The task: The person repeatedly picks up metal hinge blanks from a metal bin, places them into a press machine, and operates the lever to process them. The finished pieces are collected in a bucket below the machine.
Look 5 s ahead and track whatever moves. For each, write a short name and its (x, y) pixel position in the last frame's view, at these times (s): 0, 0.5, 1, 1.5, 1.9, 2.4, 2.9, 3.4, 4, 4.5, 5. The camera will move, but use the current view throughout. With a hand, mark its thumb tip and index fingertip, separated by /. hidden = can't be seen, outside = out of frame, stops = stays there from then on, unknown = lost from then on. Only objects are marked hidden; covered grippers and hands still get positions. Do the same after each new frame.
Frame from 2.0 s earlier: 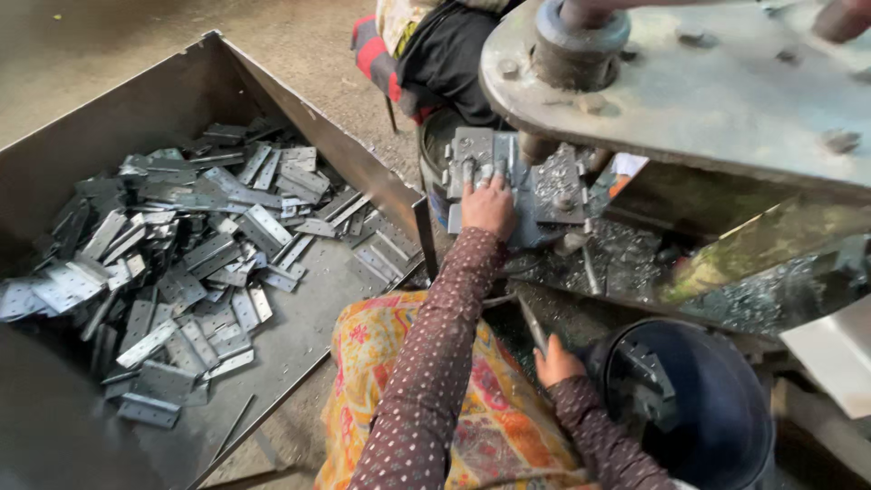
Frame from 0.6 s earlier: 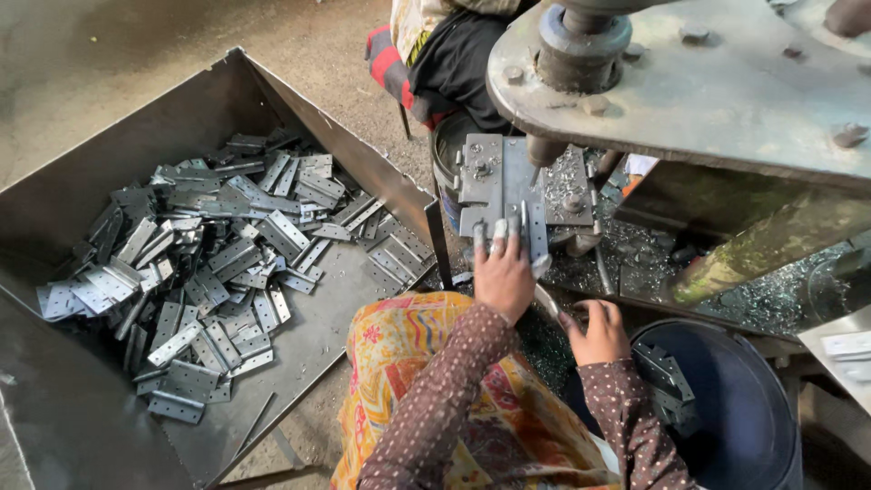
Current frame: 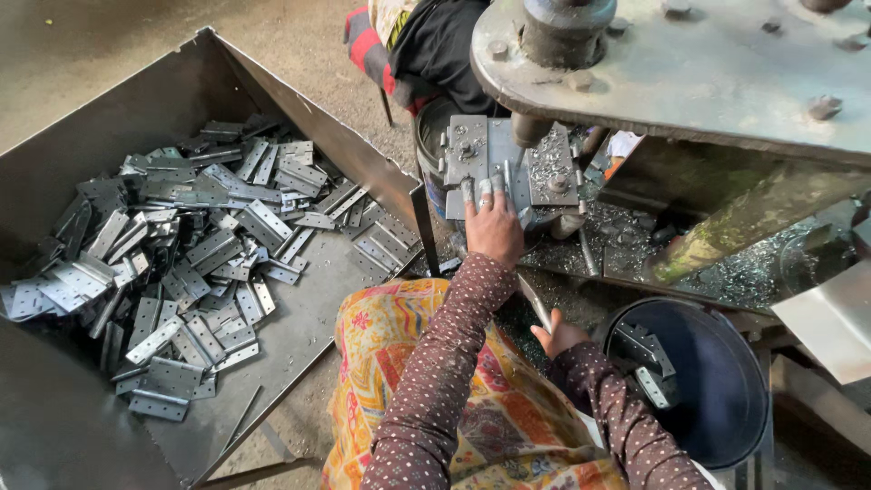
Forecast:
steel hinge with holes: (506, 186) (507, 177) (512, 189) (507, 185) (508, 188) (509, 197) (510, 185) (509, 182) (508, 182) (505, 168) (503, 172)
left hand: (510, 217)/(502, 194) (512, 214)/(503, 197) (514, 212)/(504, 200) (514, 211)/(504, 203) (515, 216)/(505, 205) (514, 232)/(508, 221) (513, 214)/(504, 203) (515, 212)/(505, 203) (511, 215)/(503, 204) (509, 197)/(504, 191) (505, 213)/(499, 205)

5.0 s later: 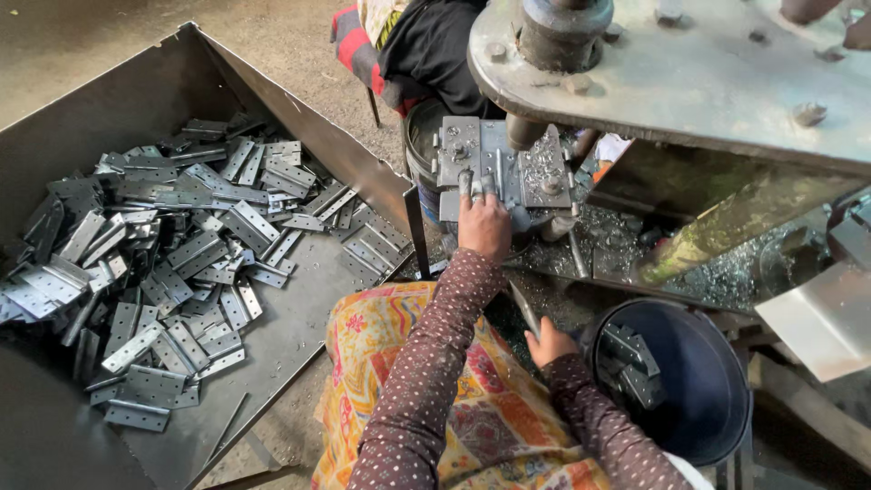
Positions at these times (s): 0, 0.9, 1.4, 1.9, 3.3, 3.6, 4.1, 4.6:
metal press lever: (525, 310) (528, 288) (528, 295) (530, 290) (532, 306) (529, 305) (531, 307) (541, 298)
steel hinge with holes: (498, 173) (497, 162) (499, 161) (499, 167) (503, 144) (496, 153) (500, 143) hidden
left hand: (500, 213)/(494, 205) (500, 203)/(490, 203) (504, 200)/(495, 205) (506, 205)/(498, 206) (504, 187)/(498, 191) (501, 190)/(493, 194) (500, 195)/(497, 190) (457, 197)/(457, 168)
right hand: (529, 331)/(545, 322) (532, 323)/(552, 315) (532, 320)/(549, 313) (532, 325)/(558, 314) (537, 325)/(554, 315) (534, 327)/(555, 312) (531, 328)/(551, 315) (540, 325)/(563, 316)

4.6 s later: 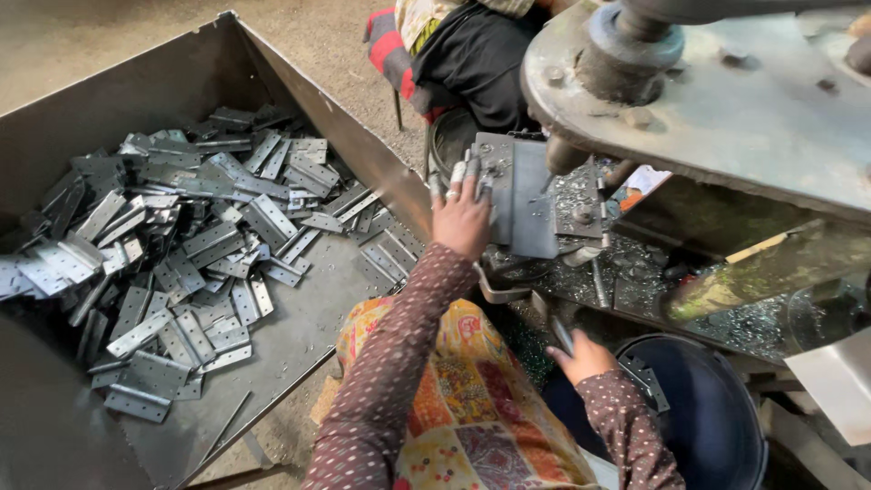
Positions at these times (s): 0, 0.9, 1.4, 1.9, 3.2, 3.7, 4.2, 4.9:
steel hinge with holes: (252, 301) (250, 284) (453, 194) (522, 231) (532, 205) (530, 205) (529, 199) (531, 177)
left hand: (479, 214)/(482, 183) (256, 297)/(254, 302) (449, 249)/(447, 236) (506, 260)/(519, 234) (527, 234)/(520, 214) (528, 233)/(522, 214) (525, 227)/(518, 218) (528, 209)/(523, 207)

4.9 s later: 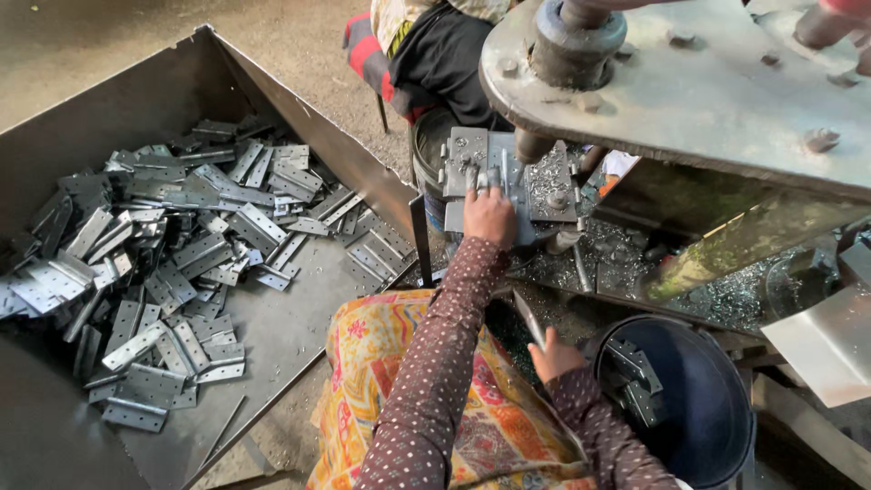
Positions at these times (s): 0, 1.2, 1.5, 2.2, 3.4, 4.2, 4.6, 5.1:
metal press lever: (529, 320) (539, 308) (537, 310) (535, 306) (534, 312) (526, 326) (542, 321) (558, 308)
steel hinge with holes: (504, 171) (518, 251) (506, 224) (502, 208) (510, 181) (505, 162) (508, 155) hidden
left hand: (505, 203)/(501, 201) (510, 270)/(507, 251) (515, 240)/(510, 229) (504, 238)/(498, 212) (508, 214)/(506, 201) (498, 214)/(496, 205) (498, 206)/(495, 200) (256, 300)/(242, 291)
right hand: (532, 338)/(548, 330) (549, 304)/(575, 291) (546, 306)/(574, 293) (542, 320)/(556, 304) (535, 345)/(555, 341) (525, 350)/(541, 342) (542, 345)/(563, 337) (556, 335)/(580, 338)

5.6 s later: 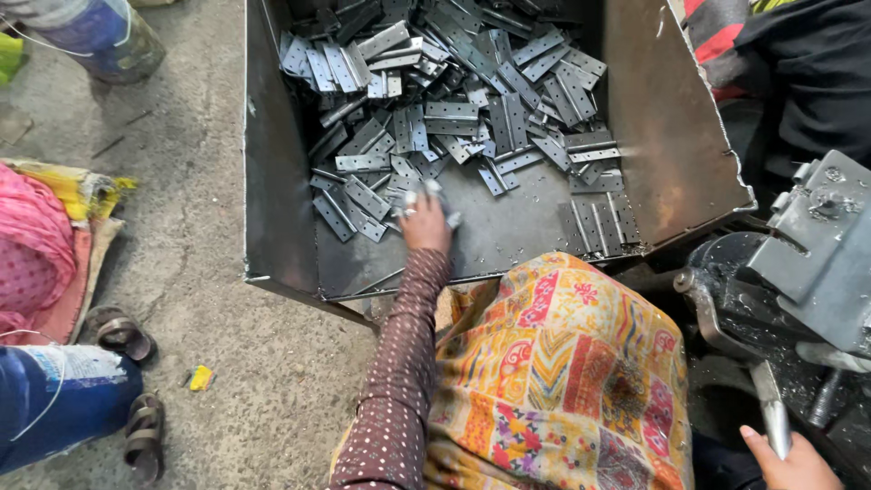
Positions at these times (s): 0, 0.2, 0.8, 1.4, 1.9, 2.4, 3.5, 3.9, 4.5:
metal press lever: (770, 406) (755, 393) (763, 396) (744, 387) (708, 381) (713, 370) (700, 378) (717, 369) (737, 387)
steel hinge with holes: (419, 200) (439, 206) (439, 211) (831, 280) (842, 276) outside outside outside (863, 257)
left hand: (446, 216)/(422, 185) (455, 218)/(453, 198) (433, 224)/(432, 204) (764, 307)/(771, 286) (802, 297)/(816, 266) (821, 284)/(819, 268) (821, 277)/(817, 265) (825, 270)/(812, 267) (819, 303)/(804, 300)
right hand: (734, 420)/(754, 440) (735, 419)/(758, 435) (738, 418)/(754, 434) (718, 408)/(750, 426) (686, 408)/(709, 420) (687, 409)/(714, 417) (685, 401)/(710, 404) (688, 403)/(711, 413) (724, 403)/(755, 410)

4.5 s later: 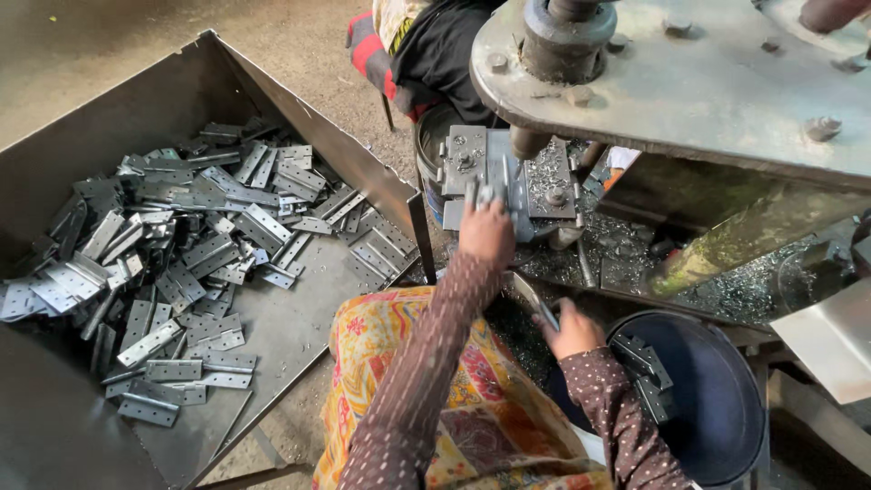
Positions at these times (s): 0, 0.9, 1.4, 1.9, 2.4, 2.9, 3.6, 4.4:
metal press lever: (539, 305) (536, 297) (534, 310) (529, 303) (527, 292) (531, 302) (524, 327) (553, 296)
steel hinge with holes: (501, 184) (480, 205) (508, 194) (503, 191) (503, 173) (504, 167) (503, 161) hidden
steel hinge with holes: (214, 335) (214, 335) (214, 335) (214, 335) (214, 335) (214, 335) (214, 335) (273, 234)
left hand: (509, 224)/(506, 227) (502, 226)/(481, 212) (510, 229)/(506, 203) (503, 227)/(498, 211) (504, 210)/(500, 202) (502, 209)/(502, 207) (502, 206)/(498, 209) (349, 241)/(339, 228)
right hand: (538, 323)/(560, 312) (543, 312)/(561, 295) (534, 330)/(554, 321) (532, 335)/(550, 329) (534, 334)/(554, 321) (535, 341)/(554, 333) (527, 345)/(543, 338) (551, 325)/(577, 326)

